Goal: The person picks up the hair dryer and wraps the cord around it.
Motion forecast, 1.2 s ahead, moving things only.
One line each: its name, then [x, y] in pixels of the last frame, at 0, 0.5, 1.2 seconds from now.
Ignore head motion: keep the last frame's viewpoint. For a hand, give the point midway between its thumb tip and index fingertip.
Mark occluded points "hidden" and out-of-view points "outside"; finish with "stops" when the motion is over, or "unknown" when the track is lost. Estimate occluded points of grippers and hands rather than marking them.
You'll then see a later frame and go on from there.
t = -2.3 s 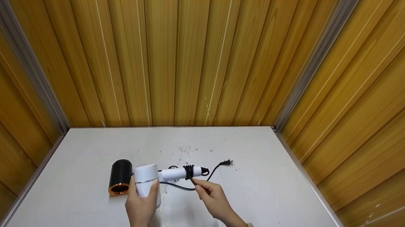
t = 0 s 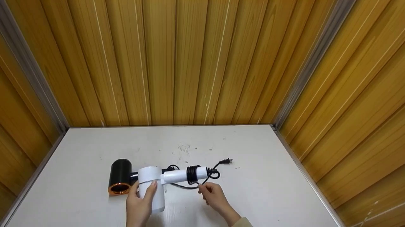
white hair dryer: hidden [167, 187] [170, 197]

